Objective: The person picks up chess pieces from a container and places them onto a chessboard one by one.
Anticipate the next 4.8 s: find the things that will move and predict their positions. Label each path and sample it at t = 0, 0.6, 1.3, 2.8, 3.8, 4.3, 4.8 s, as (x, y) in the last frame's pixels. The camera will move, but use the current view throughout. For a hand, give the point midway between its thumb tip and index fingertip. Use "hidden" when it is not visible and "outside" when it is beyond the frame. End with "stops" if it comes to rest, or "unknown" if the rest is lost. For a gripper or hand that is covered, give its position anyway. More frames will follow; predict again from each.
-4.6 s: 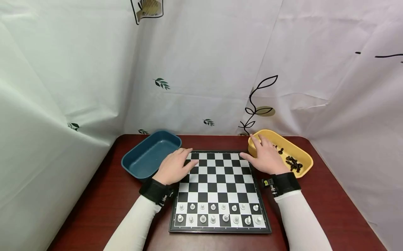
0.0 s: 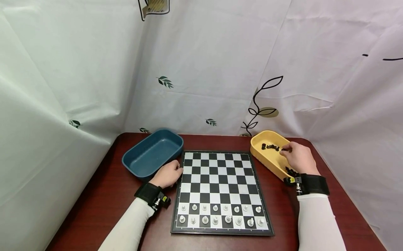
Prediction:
black chess piece: (285, 149) (270, 147) (253, 150) (210, 153) (189, 153) stops
right hand: (285, 151) (273, 149) (255, 152) (210, 156) (189, 155) (187, 156) (194, 154)

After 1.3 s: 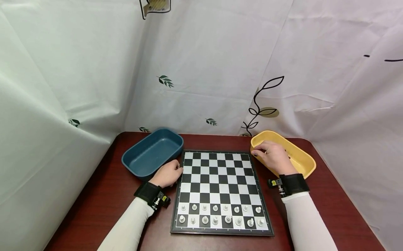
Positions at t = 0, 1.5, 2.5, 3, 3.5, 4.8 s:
black chess piece: (254, 150) (211, 153) (189, 153) stops
right hand: (255, 152) (210, 156) (189, 154) (187, 156) (194, 154) (269, 144)

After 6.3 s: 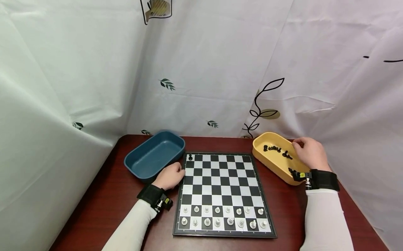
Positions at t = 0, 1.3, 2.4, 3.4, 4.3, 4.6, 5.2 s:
black chess piece: hidden hidden hidden (277, 161) (273, 145) (264, 144) (239, 148)
right hand: (297, 143) (299, 141) (292, 158) (279, 163) (274, 145) (266, 144) (240, 148)

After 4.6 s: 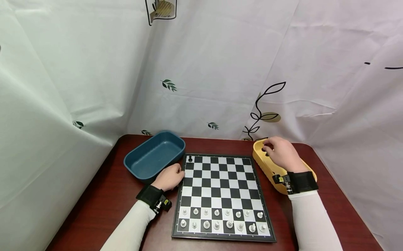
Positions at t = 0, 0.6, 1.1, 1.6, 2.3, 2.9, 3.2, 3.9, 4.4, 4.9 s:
black chess piece: (264, 146) (240, 150) (220, 155) (211, 157) (207, 158) stops
right hand: (267, 146) (240, 150) (219, 155) (210, 158) (206, 159) (210, 157) (222, 152) (259, 145) (278, 145) (287, 147)

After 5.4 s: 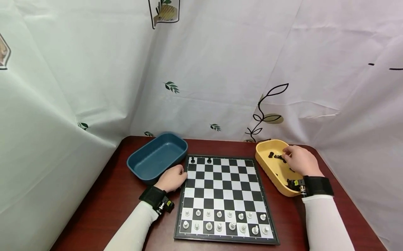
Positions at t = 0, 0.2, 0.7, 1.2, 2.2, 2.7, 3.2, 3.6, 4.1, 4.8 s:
black chess pawn: hidden hidden hidden hidden hidden hidden (284, 169) (282, 164) (276, 154) (247, 153)
right hand: (286, 155) (286, 156) (286, 159) (284, 164) (286, 166) (287, 170) (288, 170) (286, 165) (280, 155) (248, 153)

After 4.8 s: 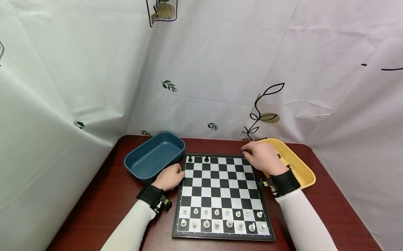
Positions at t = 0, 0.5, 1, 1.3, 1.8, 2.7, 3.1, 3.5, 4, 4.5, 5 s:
black chess pawn: (244, 152) (220, 160) (199, 163) (193, 163) (188, 166) stops
right hand: (245, 152) (220, 159) (199, 164) (193, 164) (189, 166) (192, 164) (203, 160) (216, 155) (245, 147) (268, 144) (278, 147)

